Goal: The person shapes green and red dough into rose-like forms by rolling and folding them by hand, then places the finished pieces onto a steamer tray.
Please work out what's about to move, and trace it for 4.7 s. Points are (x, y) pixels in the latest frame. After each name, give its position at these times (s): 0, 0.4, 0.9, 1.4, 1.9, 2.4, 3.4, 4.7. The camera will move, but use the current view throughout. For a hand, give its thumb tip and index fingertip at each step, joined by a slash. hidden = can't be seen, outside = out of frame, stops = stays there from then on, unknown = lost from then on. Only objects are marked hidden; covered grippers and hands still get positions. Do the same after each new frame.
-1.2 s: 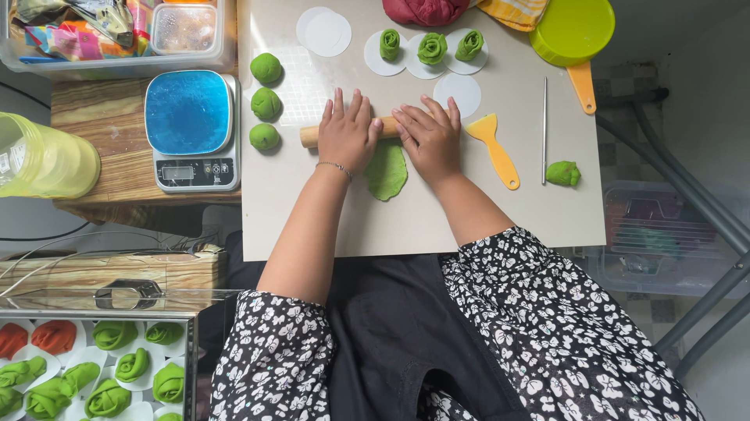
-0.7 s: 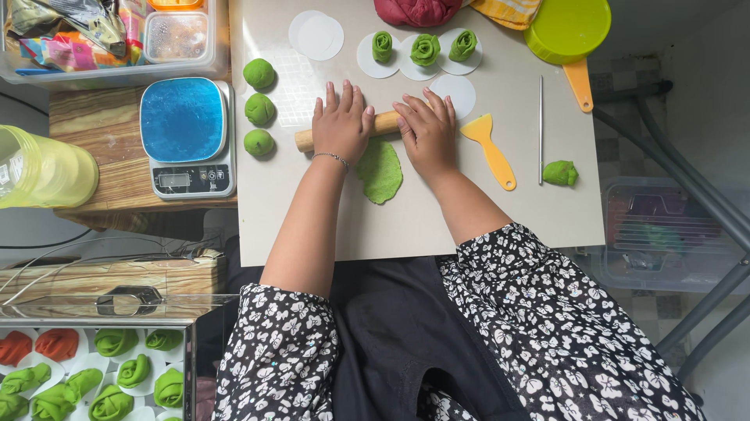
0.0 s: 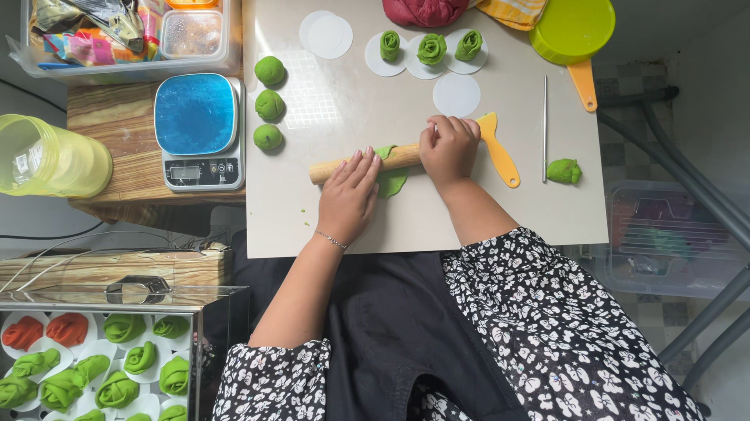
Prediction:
wooden rolling pin: (388, 158) (387, 160) (384, 136) (378, 123) (380, 118) (393, 104) (373, 145) (381, 190)
left hand: (375, 186)/(382, 157) (371, 193)/(380, 169) (383, 148)/(374, 118) (367, 160)/(364, 124) (386, 204)/(379, 172) (384, 205)/(374, 176) (350, 173)/(324, 146) (352, 219)/(344, 191)
right hand: (432, 125)/(430, 124) (433, 125)/(430, 123) (412, 124)/(413, 126) (402, 123)/(402, 109) (402, 128)/(409, 105) (414, 121)/(425, 98) (384, 124)/(391, 115) (408, 212)/(386, 200)

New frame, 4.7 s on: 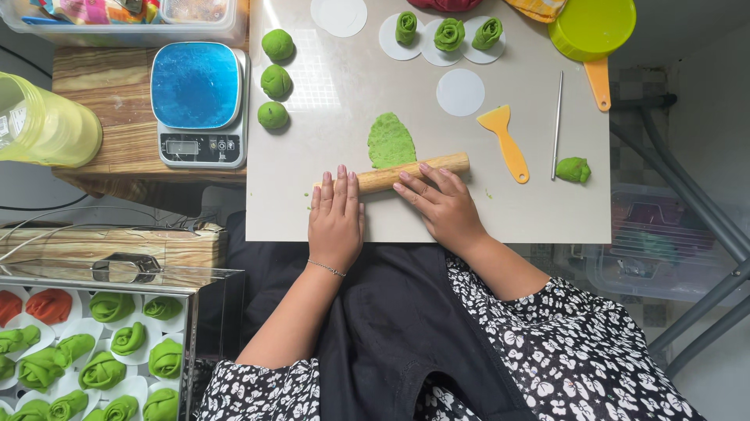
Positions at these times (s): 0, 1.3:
wooden rolling pin: (391, 177) (377, 115)
left hand: (360, 205)/(353, 175) (348, 79)/(335, 60)
right hand: (418, 201)/(396, 187) (389, 78)/(385, 45)

